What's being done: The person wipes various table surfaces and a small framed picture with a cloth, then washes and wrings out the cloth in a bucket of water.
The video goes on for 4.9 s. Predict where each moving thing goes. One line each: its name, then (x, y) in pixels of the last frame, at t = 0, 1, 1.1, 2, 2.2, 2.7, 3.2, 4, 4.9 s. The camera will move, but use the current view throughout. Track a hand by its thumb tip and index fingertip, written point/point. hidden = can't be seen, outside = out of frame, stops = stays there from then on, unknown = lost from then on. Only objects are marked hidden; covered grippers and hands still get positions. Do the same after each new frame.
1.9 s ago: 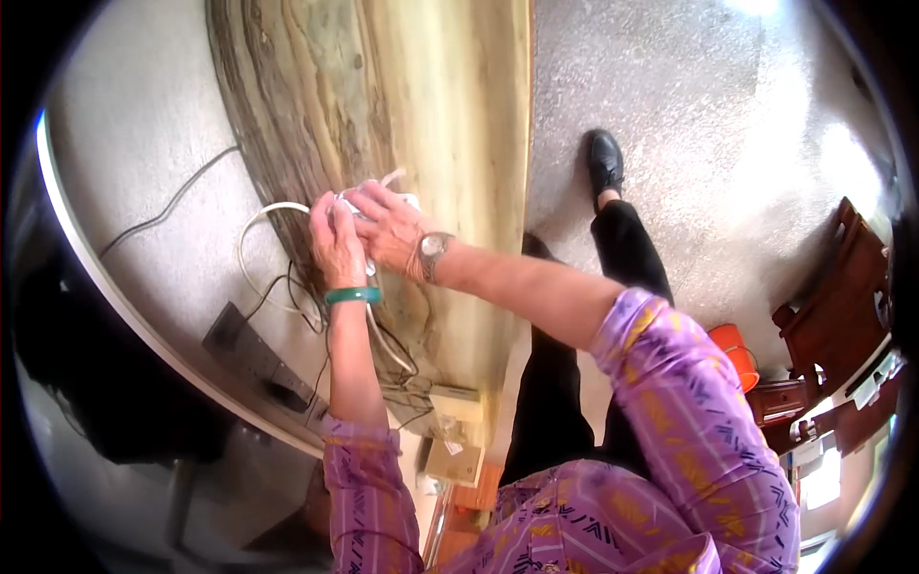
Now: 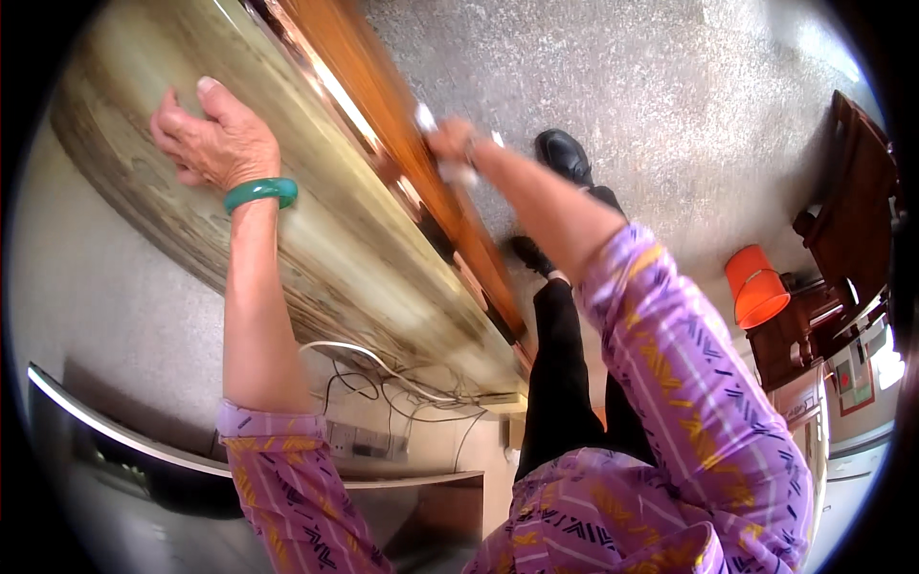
white cloth: (442, 146) (168, 17) (148, 41) (127, 95) hidden (113, 162) (93, 193) hidden hidden
left hand: (209, 59)/(168, 77) (191, 114)/(148, 127) (189, 121)/(148, 132) (212, 110)/(182, 119) (215, 109)/(181, 116) (234, 108)/(188, 116) (233, 92)/(194, 104) (223, 102)/(183, 112) (70, 128)/(57, 150)
right hand: (446, 141)/(450, 135) (175, 18)/(182, 0) (164, 73)/(153, 39) (182, 98)/(136, 137) unknown

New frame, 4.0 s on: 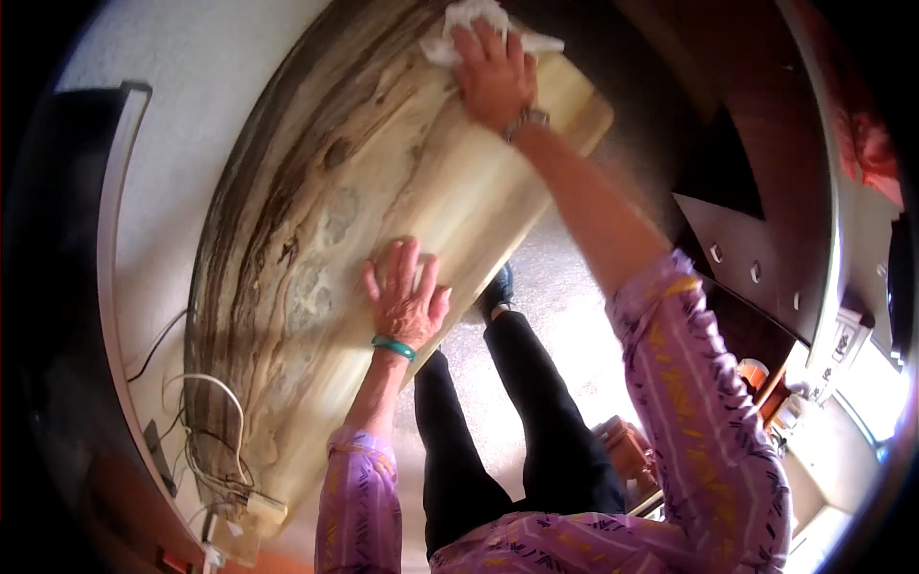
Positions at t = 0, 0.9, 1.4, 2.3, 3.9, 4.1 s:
white cloth: (471, 29) (505, 148) (540, 52) outside (449, 245) (481, 225)
left hand: (444, 290)/(431, 258) (418, 103)/(398, 74) (416, 91)/(387, 69) (424, 104)/(395, 80) (383, 89)/(350, 72) (404, 97)/(373, 83)
right hand: (457, 70)/(453, 33) (485, 209)/(481, 166) (516, 88)/(525, 51) outside (459, 228)/(458, 219) (485, 204)/(477, 199)

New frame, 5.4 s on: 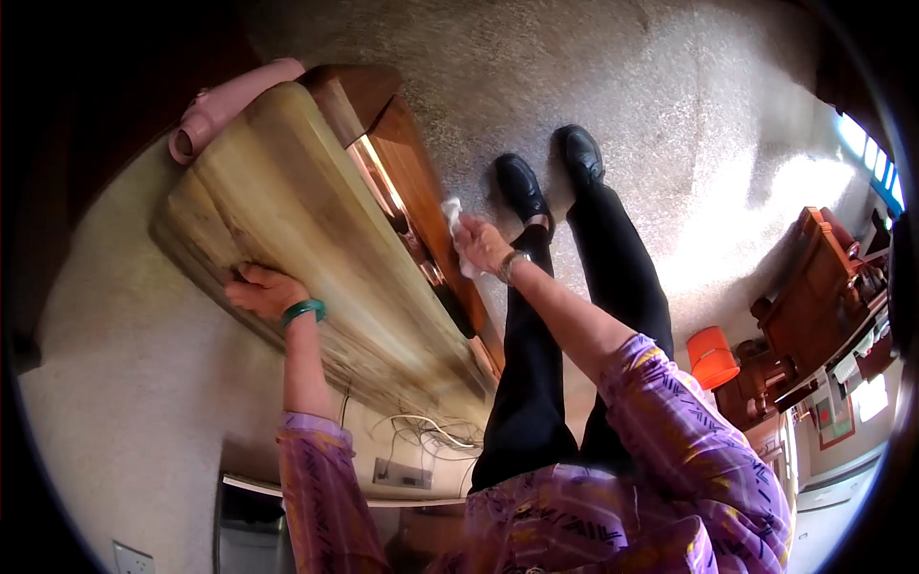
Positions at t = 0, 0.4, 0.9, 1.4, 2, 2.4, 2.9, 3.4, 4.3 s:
white cloth: (458, 232) (375, 70) (412, 90) (431, 197) (324, 53) (485, 279) (452, 307) hidden hidden
left hand: (241, 267)/(237, 275) (245, 255)/(242, 263) (250, 250)/(249, 252) (246, 254)/(244, 256) (246, 254)/(239, 260) (267, 236)/(248, 249) (249, 416)/(321, 260) unknown
right hand: (451, 225)/(450, 227) (379, 101)/(375, 76) (428, 117)/(422, 103) (458, 188)/(457, 191) (342, 79)/(319, 50) (509, 258)/(494, 246) (588, 305)/(430, 286) unknown

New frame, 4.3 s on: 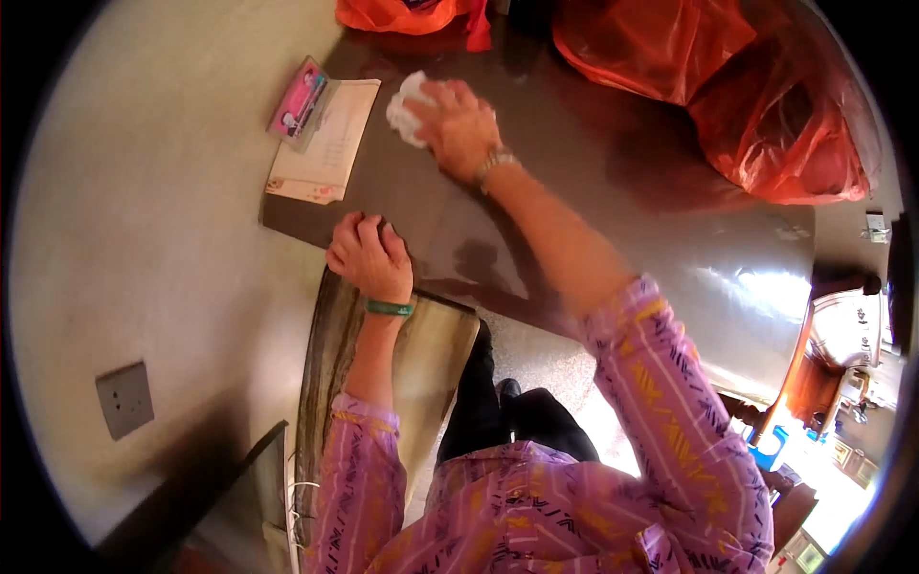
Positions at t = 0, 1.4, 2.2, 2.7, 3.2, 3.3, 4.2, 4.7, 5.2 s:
white cloth: (411, 109) (383, 82) (395, 64) stops
small framed pink picture: (299, 102) (299, 102) (299, 102) (299, 102) (299, 102) (299, 102) (319, 110) (344, 159) (340, 194)
cream paper envelope: (327, 143) (327, 143) (327, 143) (327, 143) (327, 143) (327, 143) (349, 136) (373, 191) (376, 213)
tin can in a red plastic bag: (405, 13) (405, 13) outside outside outside outside stops
left hand: (392, 224)/(380, 215) (308, 154)/(294, 162) (315, 160)/(298, 173) (318, 161)/(300, 174) (315, 165)/(286, 169) (317, 165)/(289, 166) (330, 156)/(298, 158) (348, 206)/(331, 211) (345, 234)/(328, 237)
right hand: (430, 134)/(412, 104) (396, 115)/(377, 89) outside outside outside (366, 35)/(351, 23) (356, 95)/(348, 88) (384, 133)/(371, 129) (399, 132)/(377, 116)

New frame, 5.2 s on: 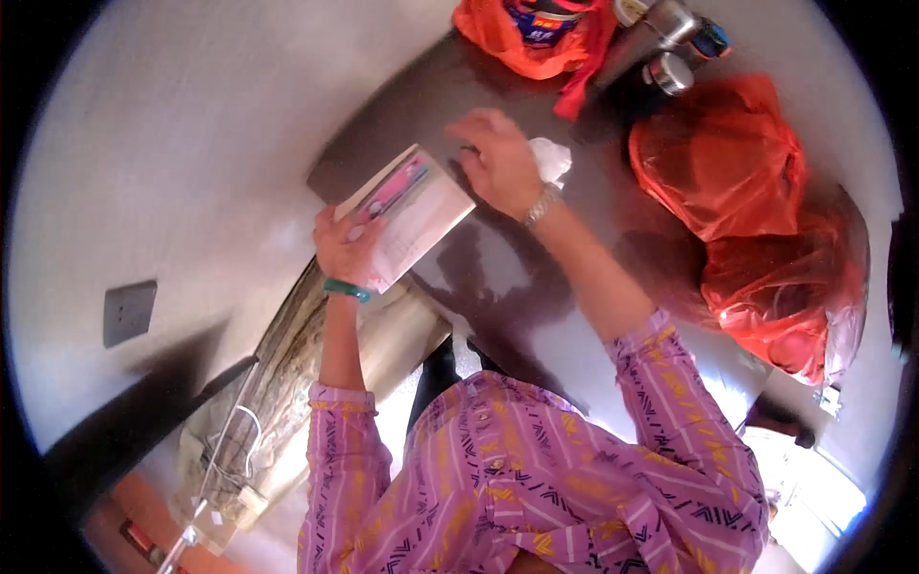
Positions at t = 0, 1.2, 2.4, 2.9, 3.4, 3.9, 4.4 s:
white cloth: (547, 161) (364, 157) (516, 220) (544, 200) stops
small framed pink picture: (391, 192) (409, 254) (389, 138) (393, 121) (420, 86) (433, 36) (417, 60)
cream paper envelope: (414, 218) (425, 256) (419, 189) (409, 173) (424, 145) (424, 146) (457, 93)
left hand: (378, 223)/(360, 217) (402, 279)/(390, 267) (378, 177)/(369, 170) (376, 163)/(369, 162) (395, 124)/(386, 116) (409, 87)/(399, 92) (389, 91)/(384, 95)
right hand: (467, 165)/(454, 140) (380, 167)/(355, 150) (519, 232)/(508, 209) (456, 182)/(447, 171) (469, 127)/(471, 117) (459, 163)/(444, 171) (469, 100)/(470, 94)

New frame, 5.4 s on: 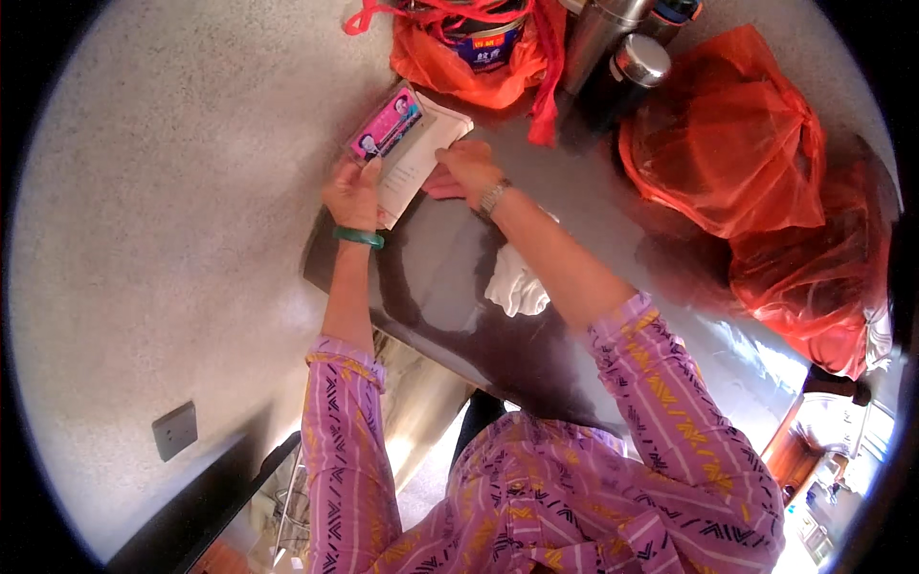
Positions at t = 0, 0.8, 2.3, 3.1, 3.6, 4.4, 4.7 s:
white cloth: (518, 277) (518, 277) (518, 277) (518, 277) (518, 277) (505, 280) (464, 222)
small framed pink picture: (386, 126) (352, 110) (396, 130) (406, 141) (400, 135) (402, 129) (382, 128)
left hand: (376, 160)/(372, 161) (343, 150)/(343, 151) (386, 166)/(381, 167) (381, 186)/(374, 180) (378, 180)/(372, 172) (390, 159)/(384, 165) (372, 155)/(367, 154)
right hand: (433, 151)/(435, 156) (434, 148)/(441, 159) (466, 135)/(488, 121) (450, 102)/(456, 112) (447, 93)/(441, 91) (506, 272)/(514, 232) (461, 198)/(466, 167)

